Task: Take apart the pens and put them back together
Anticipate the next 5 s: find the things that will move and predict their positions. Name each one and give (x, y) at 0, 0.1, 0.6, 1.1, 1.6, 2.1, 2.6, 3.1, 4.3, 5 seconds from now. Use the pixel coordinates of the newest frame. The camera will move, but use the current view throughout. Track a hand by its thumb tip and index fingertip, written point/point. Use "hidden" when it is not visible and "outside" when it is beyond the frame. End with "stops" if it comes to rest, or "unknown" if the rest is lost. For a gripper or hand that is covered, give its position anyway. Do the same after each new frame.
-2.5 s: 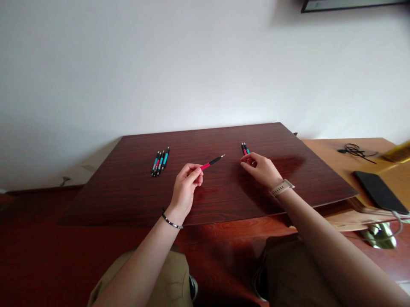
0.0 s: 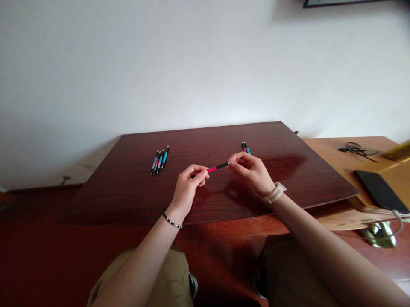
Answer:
left hand: (207, 172)/(207, 174) (207, 172)/(208, 173) (209, 172)/(209, 174) (207, 170)/(207, 170) (202, 167)/(203, 168) (197, 164)/(197, 166) stops
right hand: (230, 165)/(231, 163) (230, 165)/(231, 163) (229, 164)/(233, 170) (232, 162)/(228, 156) (229, 163)/(230, 162) (231, 162)/(232, 161) (232, 159)/(232, 163) (233, 157)/(232, 165) (231, 162)/(233, 150) (231, 161)/(233, 149)

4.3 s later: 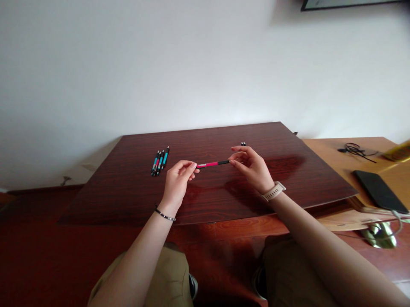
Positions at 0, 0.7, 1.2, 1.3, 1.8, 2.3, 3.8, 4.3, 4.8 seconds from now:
left hand: (197, 164)/(197, 167) (197, 165)/(197, 168) (197, 165)/(197, 168) (197, 166)/(197, 168) (198, 168)/(196, 167) (195, 163)/(197, 166) (200, 168)/(196, 165) (200, 169)/(197, 167) (204, 171)/(201, 171)
right hand: (231, 162)/(233, 150) (231, 162)/(233, 149) (232, 164)/(233, 150) (232, 163)/(233, 150) (231, 164)/(233, 153) (231, 163)/(235, 155) (235, 160)/(238, 170) (231, 159)/(237, 173) (229, 160)/(237, 174)

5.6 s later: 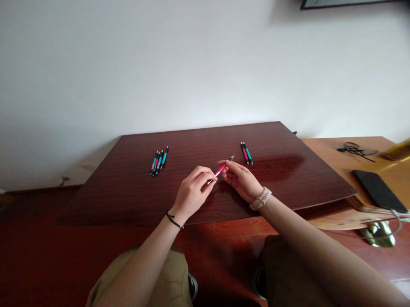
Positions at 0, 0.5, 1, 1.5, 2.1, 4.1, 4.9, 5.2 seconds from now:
pink and black pen: (220, 171) (226, 173) (224, 178) (225, 179) (225, 177) (235, 174) (255, 166) (241, 158)
left hand: (214, 181)/(219, 182) (224, 197)/(232, 187) (227, 202)/(231, 190) (229, 205)/(230, 189) (229, 204)/(230, 186) unknown
right hand: (227, 162)/(221, 164) (227, 161)/(226, 172) (220, 167)/(223, 178) (218, 169)/(226, 180) (223, 166)/(222, 175) (237, 161)/(232, 170) (259, 152)/(247, 161) (278, 140)/(265, 145)

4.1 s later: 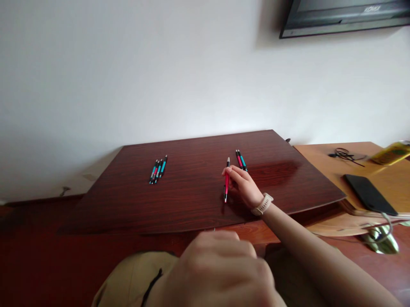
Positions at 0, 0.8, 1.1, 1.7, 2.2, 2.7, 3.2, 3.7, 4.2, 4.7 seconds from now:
pink and black pen: (227, 181) (243, 173) (233, 166) (238, 156) (238, 157) (240, 157) (240, 157) (233, 160) stops
right hand: (227, 169)/(223, 177) (245, 160)/(236, 168) (263, 150)/(253, 154) (254, 158)/(252, 153) (250, 168)/(246, 153) (250, 167)/(246, 153) (249, 167)/(246, 153) (233, 171)/(230, 171) (213, 189)/(205, 184) (213, 189)/(206, 184)

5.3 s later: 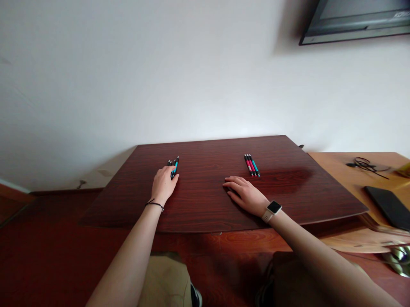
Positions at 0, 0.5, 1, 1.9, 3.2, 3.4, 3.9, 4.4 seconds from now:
teal and black pen: (176, 168) (176, 167) (189, 165) (219, 179) (217, 178) (219, 176) stops
left hand: (177, 174)/(176, 169) (179, 173)/(176, 175) (184, 170)/(182, 170) (208, 182)/(205, 179) (205, 177)/(205, 183) (204, 178)/(204, 175) (203, 177)/(202, 177) (202, 176)/(202, 180)
right hand: (230, 192)/(223, 186) (230, 192)/(224, 187) (231, 192)/(225, 185) (242, 175)/(243, 177) stops

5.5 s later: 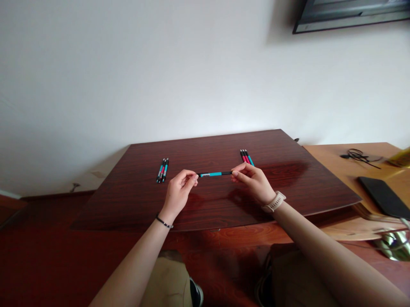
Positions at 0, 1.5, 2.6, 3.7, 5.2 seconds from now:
left hand: (198, 177)/(197, 177) (192, 176)/(195, 178) (191, 179)/(194, 176) (184, 179)/(188, 179) (186, 180)/(189, 182)

